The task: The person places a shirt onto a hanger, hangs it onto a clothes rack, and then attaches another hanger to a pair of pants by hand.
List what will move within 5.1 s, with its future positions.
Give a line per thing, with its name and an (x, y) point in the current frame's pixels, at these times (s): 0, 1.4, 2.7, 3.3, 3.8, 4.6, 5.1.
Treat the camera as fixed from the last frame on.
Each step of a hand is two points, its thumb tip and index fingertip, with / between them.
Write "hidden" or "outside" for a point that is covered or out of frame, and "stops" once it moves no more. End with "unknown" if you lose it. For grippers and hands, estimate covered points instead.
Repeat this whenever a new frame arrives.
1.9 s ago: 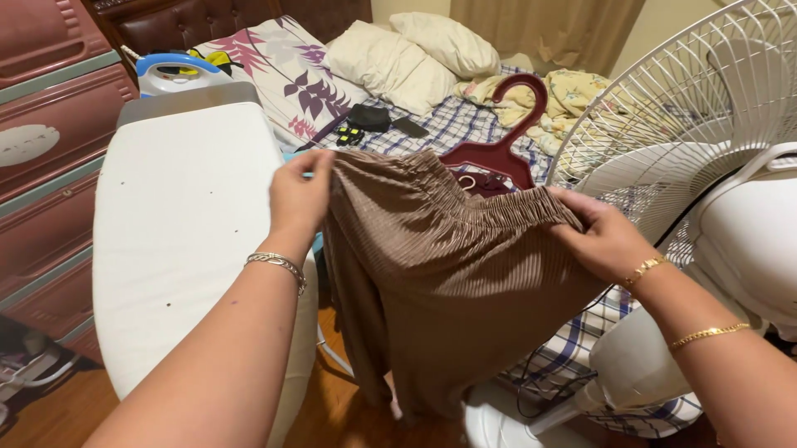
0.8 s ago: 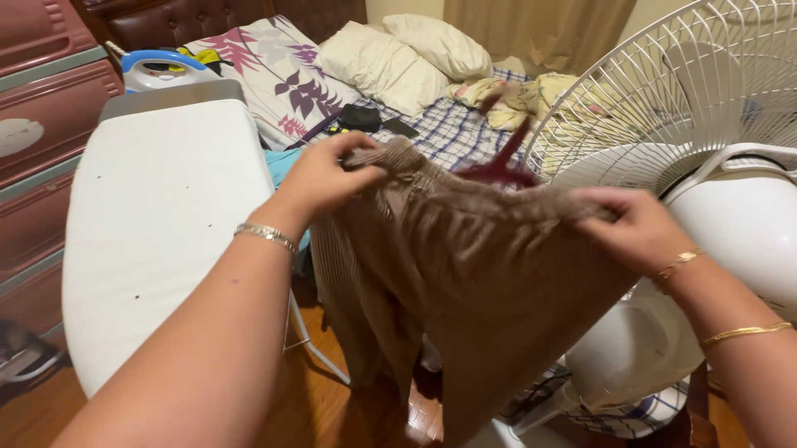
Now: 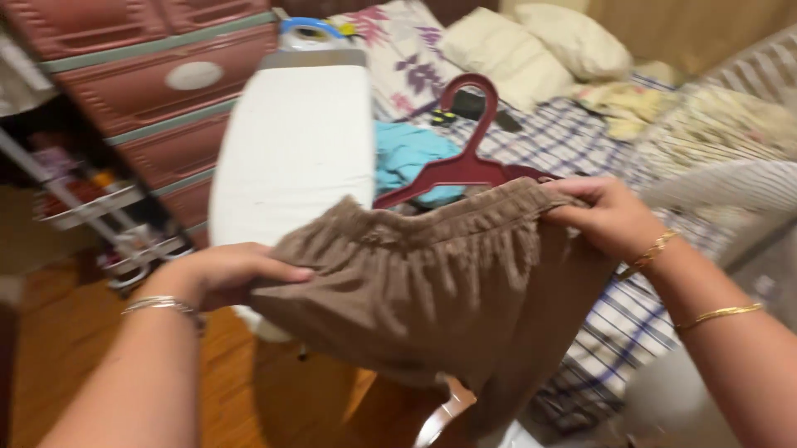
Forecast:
brown pleated pants: (442, 292) (311, 196) hidden (325, 159) stops
maroon plastic hanger: (466, 164) (394, 172) hidden (409, 163) stops
brown pleated shirt: hidden (457, 215) (489, 236) (479, 203) (521, 180) (545, 271) (586, 356)
beige plastic hanger: (513, 174) (513, 174) (513, 174) (514, 165) (536, 127) (689, 203) (690, 260)
left hand: (302, 275)/(309, 277) (335, 228)/(336, 228) (509, 233)/(507, 239) (519, 196)/(518, 204) (524, 130)/(505, 136) (658, 214)/(668, 226) (591, 204)/(585, 196)
right hand: (546, 214)/(530, 196) (402, 204)/(409, 216) (554, 225)/(566, 231) (520, 205)/(519, 213) (550, 181)/(556, 195) (670, 203)/(678, 209) (683, 313)/(672, 287)

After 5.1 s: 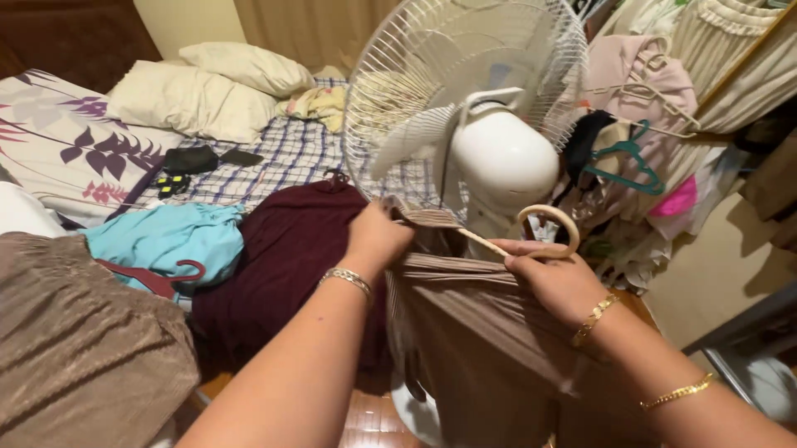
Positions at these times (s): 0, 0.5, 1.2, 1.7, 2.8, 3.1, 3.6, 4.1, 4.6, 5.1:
brown pleated shirt: (486, 336) (515, 382) outside outside outside (707, 400) (533, 329) (513, 320) (514, 319) (470, 331)
beige plastic hanger: (513, 249) (641, 283) outside outside outside hidden hidden hidden hidden hidden
left hand: (404, 219)/(392, 212) (487, 289)/(487, 300) outside outside outside (711, 337)/(710, 335) (527, 263)/(525, 253) (507, 260)/(496, 258) (488, 227)/(502, 225) (464, 240)/(480, 245)
right hand: (510, 265)/(490, 251) (673, 295)/(640, 267) outside outside outside outside (641, 273)/(614, 278) (598, 246)/(576, 246) (547, 235)/(525, 232) (511, 274)/(491, 262)

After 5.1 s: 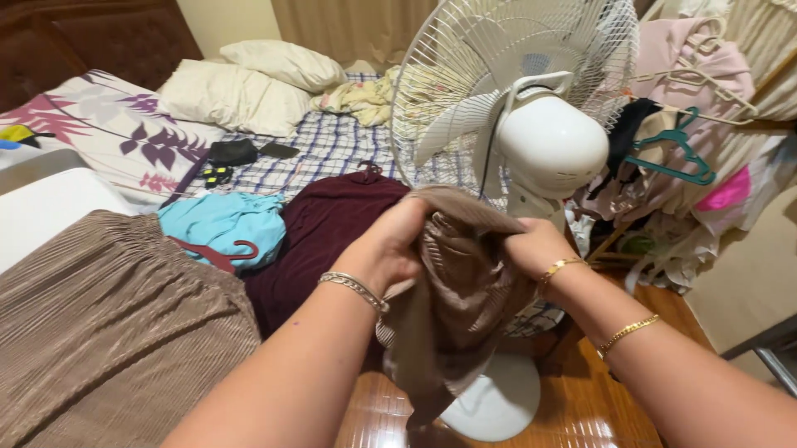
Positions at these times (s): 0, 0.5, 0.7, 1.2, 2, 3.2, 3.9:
brown pleated shirt: (455, 292) (433, 299) (457, 310) (454, 296) (437, 301) (403, 305) (386, 253)
left hand: (451, 202)/(470, 209) (429, 215)/(442, 224) (444, 248)/(447, 244) (436, 233)/(461, 226) (415, 222)/(440, 224) (435, 236)/(452, 244) (354, 182)/(366, 183)
right hand: (504, 243)/(486, 233) (452, 255)/(451, 251) (492, 219)/(481, 219) (496, 213)/(478, 209) (467, 216)/(441, 231) (452, 212)/(449, 232) (594, 242)/(584, 250)

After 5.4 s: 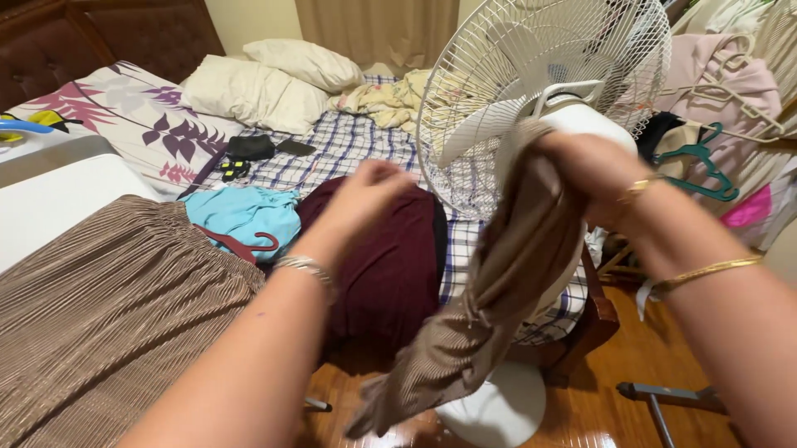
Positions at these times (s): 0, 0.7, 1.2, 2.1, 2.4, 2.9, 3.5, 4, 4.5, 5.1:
brown pleated shirt: (498, 280) (427, 285) (426, 267) (438, 289) (450, 282) (461, 280) (455, 287) (454, 276) (451, 290) (454, 274)
left hand: (406, 179)/(399, 176) (425, 167)/(442, 180) (416, 177)/(428, 189) (402, 217)/(403, 202) (428, 188)/(441, 194) (435, 178)/(451, 183) (440, 198)/(460, 204) (411, 180)/(440, 183) (427, 218)/(437, 223) (431, 195)/(425, 197)
right hand: (534, 146)/(522, 162) (465, 240)/(479, 186) (491, 171)/(476, 181) (481, 192)/(469, 197) (485, 208)/(475, 206) (496, 215)/(476, 210) (484, 212)/(474, 209) (482, 204)/(464, 211) (473, 201)/(453, 210) (486, 208)/(483, 210)

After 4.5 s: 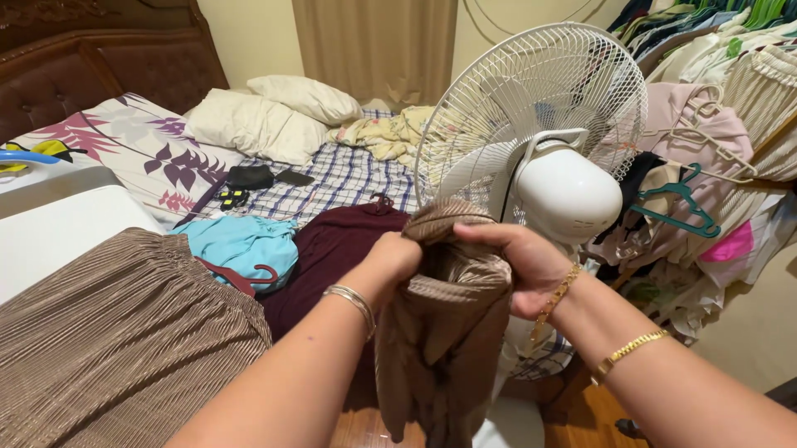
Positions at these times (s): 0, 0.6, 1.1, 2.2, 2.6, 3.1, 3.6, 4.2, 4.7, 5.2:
brown pleated shirt: (446, 317) (449, 302) (463, 302) (443, 288) (451, 267) (389, 256) (437, 295) (411, 264) (440, 278) (449, 252)
left hand: (423, 246)/(432, 251) (426, 224)/(421, 226) (425, 212)/(437, 220) (419, 207)/(441, 216) (440, 164)/(471, 133) (349, 162)/(363, 170) (409, 251)/(384, 229) (392, 121)/(430, 137) (412, 186)/(438, 205) (366, 145)/(408, 147)
right hand: (465, 231)/(447, 239) (479, 237)/(477, 239) (486, 224)/(476, 214) (462, 220)/(445, 216) (514, 188)/(521, 214) (581, 277)/(574, 278) (494, 157)/(485, 162) (441, 259)/(430, 251) (522, 157)/(509, 159) (532, 167)/(528, 165)

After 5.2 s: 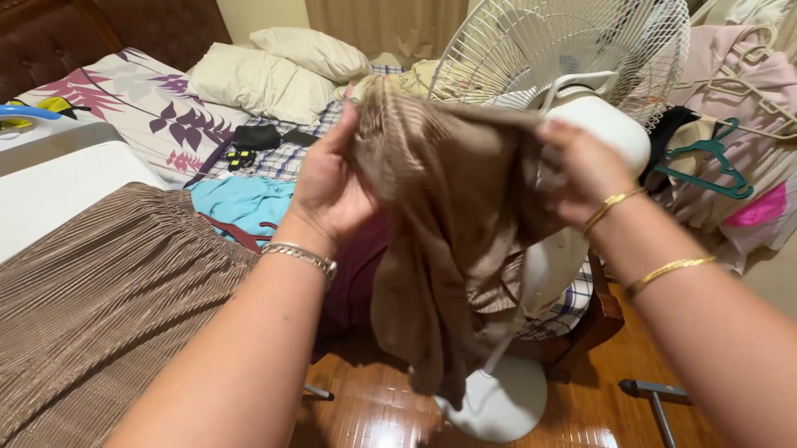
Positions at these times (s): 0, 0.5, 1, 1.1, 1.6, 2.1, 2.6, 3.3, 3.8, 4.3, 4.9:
brown pleated pants: (118, 305) (118, 305) (118, 305) (118, 305) (118, 305) (118, 305) (118, 305) (118, 305) (229, 283) (230, 305) (46, 284)
maroon plastic hanger: (242, 235) (242, 235) (242, 235) (242, 235) (242, 235) (242, 235) (242, 235) (242, 235) (242, 235) (310, 252) (210, 200)
brown pleated shirt: (448, 224) (436, 230) (378, 272) (385, 281) (359, 273) (274, 259) (289, 224) (305, 208) (351, 219) (299, 203) (262, 160)
left hand: (353, 104)/(402, 108) (399, 124)/(408, 140) (397, 211)/(391, 207) (350, 240)/(340, 222) (318, 254)/(300, 235) (320, 130)/(333, 147) (219, 135)/(252, 159) (275, 104)/(284, 105) (248, 205)/(222, 197) (240, 251)/(235, 216) (97, 211)/(78, 191)
right hand: (543, 130)/(539, 128) (519, 135)/(501, 148) (413, 198)/(402, 192) (420, 165)/(408, 168) (399, 149)/(383, 172) (290, 190)/(271, 199) (297, 141)/(293, 149) (289, 168)/(304, 182) (335, 181)/(342, 191) (280, 206)/(303, 199) (249, 174)/(301, 164)

